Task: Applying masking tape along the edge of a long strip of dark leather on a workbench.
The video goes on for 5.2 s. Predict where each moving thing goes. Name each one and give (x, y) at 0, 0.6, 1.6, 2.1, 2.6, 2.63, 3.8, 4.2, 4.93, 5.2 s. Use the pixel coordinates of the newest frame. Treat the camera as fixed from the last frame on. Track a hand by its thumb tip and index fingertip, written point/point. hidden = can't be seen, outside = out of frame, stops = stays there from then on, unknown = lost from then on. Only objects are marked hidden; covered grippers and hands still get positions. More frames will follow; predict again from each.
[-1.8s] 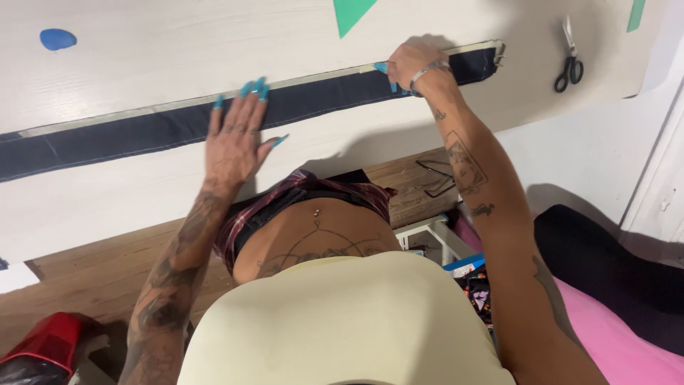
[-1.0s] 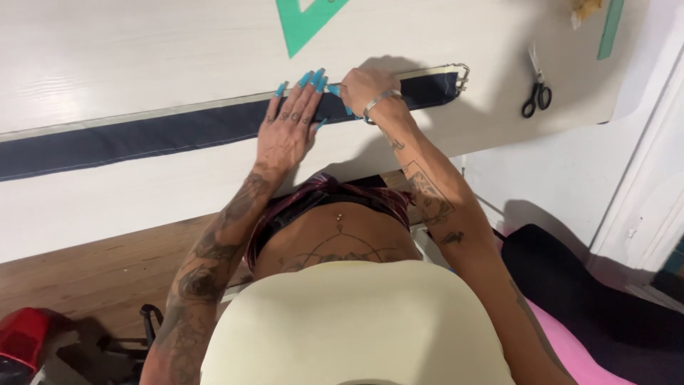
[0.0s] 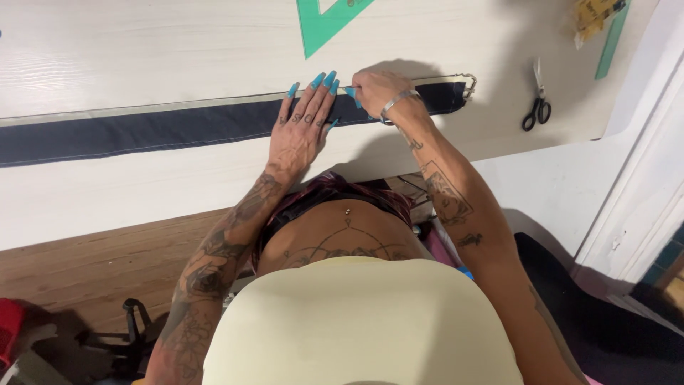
masking tape roll: hidden (380, 82) (461, 111) (463, 120) (464, 110) (457, 106) (376, 64) (436, 77) (288, 191) (134, 238)
long dark leather strip with buckle: (203, 125) (206, 125) (205, 115) (194, 108) (195, 115) (196, 117) (224, 110) (221, 110) (201, 92) (201, 92)
left hand: (328, 120)/(333, 91) (331, 120)/(337, 92) (351, 121)/(345, 84) (358, 132)/(361, 87) (349, 156)/(352, 122) (350, 158)/(351, 123) (338, 164)/(343, 132) (341, 172)/(340, 133) (156, 215)/(139, 182) (19, 265)/(53, 220)
right hand: (358, 87)/(360, 99) (354, 109)/(350, 104) (421, 124)/(437, 109) (429, 131)/(441, 121) (428, 127)/(442, 113) (418, 124)/(433, 108) (340, 98)/(353, 72) (389, 96)/(415, 70) (279, 194)/(266, 173) (112, 257)/(102, 227)

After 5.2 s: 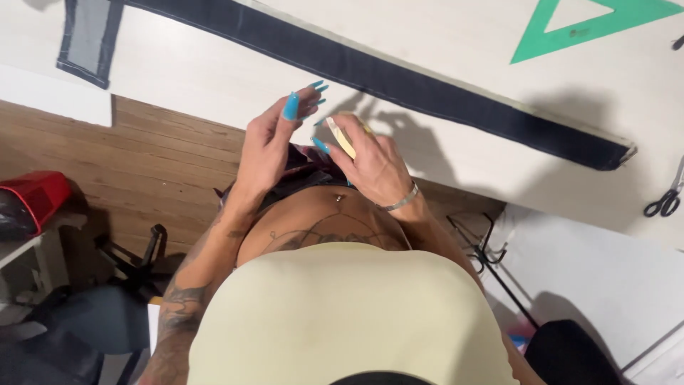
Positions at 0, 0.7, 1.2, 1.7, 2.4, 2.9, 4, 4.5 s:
masking tape roll: (344, 137) (270, 128) (272, 133) (265, 118) (256, 124) (292, 136) (347, 116) hidden
left hand: (294, 107)/(316, 89) (244, 111)/(245, 106) (228, 100)/(238, 93) (236, 102)/(234, 114) (212, 95)/(224, 108) (179, 82)/(218, 90) (217, 58)/(219, 69) (231, 58)/(229, 58)
right hand: (320, 144)/(325, 117) (242, 138)/(250, 113) (250, 140)/(256, 110) (229, 134)/(239, 86) (237, 138)/(252, 80) (282, 132)/(278, 119) (323, 107)/(321, 118) (316, 94)/(317, 100)

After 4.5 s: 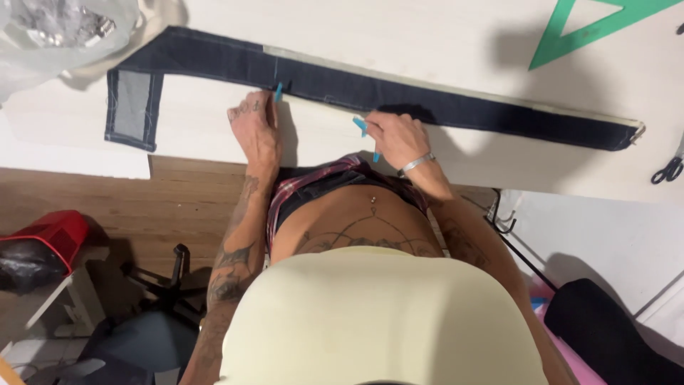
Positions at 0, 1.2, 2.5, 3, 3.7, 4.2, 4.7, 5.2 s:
left hand: (273, 98)/(272, 99) (269, 91)/(268, 97) (270, 85)/(268, 95) (268, 82)/(267, 94) (267, 88)/(266, 92) (267, 85)/(264, 93) (318, 111)/(324, 85) (330, 133)/(327, 95)
right hand: (366, 125)/(364, 129) (361, 117)/(360, 121) (357, 111)/(360, 117) (358, 110)/(358, 118) (356, 111)/(361, 119) (355, 110)/(361, 117) (358, 110)/(360, 116) (404, 136)/(398, 141)

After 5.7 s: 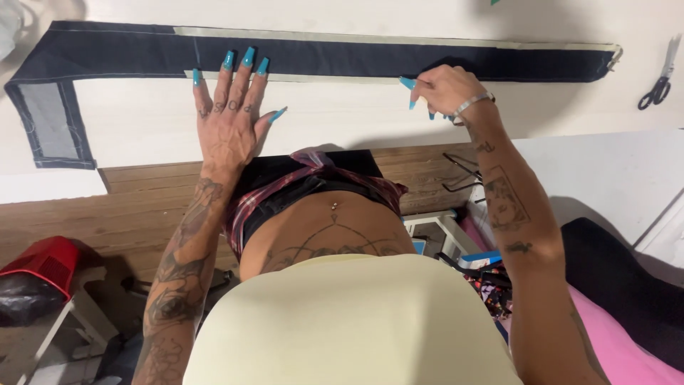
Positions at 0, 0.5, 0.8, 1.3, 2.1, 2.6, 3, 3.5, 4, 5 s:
masking tape roll: hidden hidden hidden hidden (448, 111) (444, 120) (446, 115) (444, 117) (441, 117) (435, 118)
left hand: (279, 111)/(264, 68) (303, 109)/(287, 66) (310, 112)/(297, 70) (318, 119)/(302, 74) (318, 119)/(302, 74) (316, 121)/(301, 76) (315, 121)/(301, 76) (315, 121)/(300, 76) (314, 120)/(300, 76) (386, 123)/(381, 81)
right hand: (425, 87)/(414, 106) (422, 92)/(411, 113) (426, 94)/(416, 115) (426, 83)/(413, 103) (421, 85)/(411, 104) (417, 94)/(407, 111) (422, 87)/(409, 105) (419, 90)/(408, 109) (418, 91)/(405, 109) (410, 95)/(404, 110)

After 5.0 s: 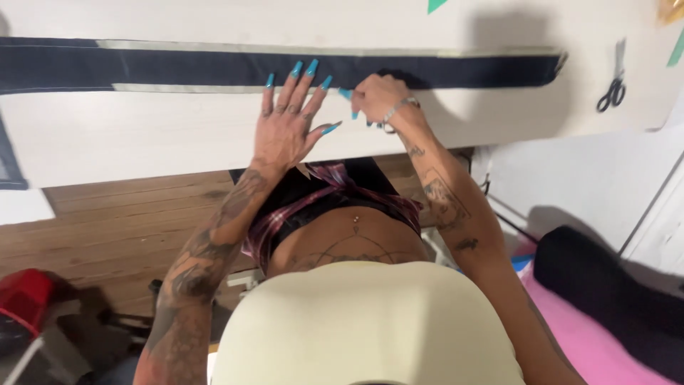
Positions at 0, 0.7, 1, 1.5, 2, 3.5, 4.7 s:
masking tape roll: (385, 120) (469, 95) (462, 106) (468, 91) (466, 83) (463, 94) (462, 97)
left hand: (333, 126)/(324, 84) (331, 121)/(314, 76) (330, 119)/(313, 75) (343, 116)/(325, 79) (340, 115)/(331, 78) (353, 117)/(341, 78) (352, 118)/(340, 79)
right hand: (356, 98)/(353, 113) (447, 82)/(451, 106) (442, 91)/(443, 115) (446, 77)/(446, 100) (438, 73)/(443, 94) (438, 80)/(441, 103) (436, 85)/(437, 104)

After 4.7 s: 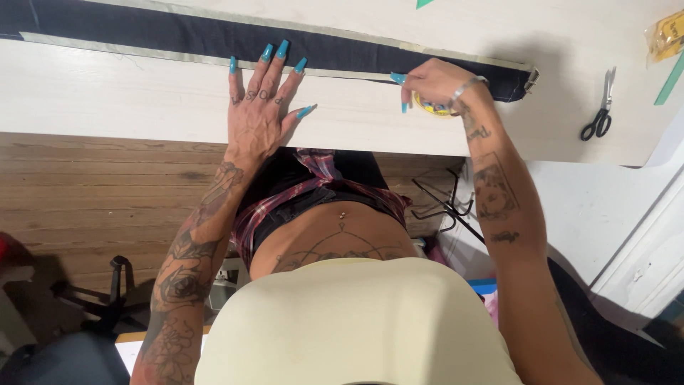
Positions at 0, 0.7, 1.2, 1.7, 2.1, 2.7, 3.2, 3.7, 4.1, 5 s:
masking tape roll: (433, 103) (431, 102) (432, 103) (431, 113) (428, 113) (418, 117) (416, 118) (537, 120) (542, 115) (533, 127)
left hand: (312, 107)/(303, 63) (312, 108)/(303, 63) (311, 107)/(302, 64) (310, 109)/(303, 66) (291, 99)/(271, 51) (350, 117)/(336, 68) (386, 125)/(376, 80) (401, 119)/(385, 69) (386, 115)/(390, 76) (393, 122)/(396, 79)
right hand: (408, 86)/(406, 107) (405, 81)/(403, 105) (404, 84)/(402, 106) (401, 89)/(398, 113) (404, 90)/(395, 112) (391, 94)/(387, 115) (388, 91)/(388, 116) (516, 107)/(510, 122) (516, 94)/(511, 117) (512, 96)/(504, 120)

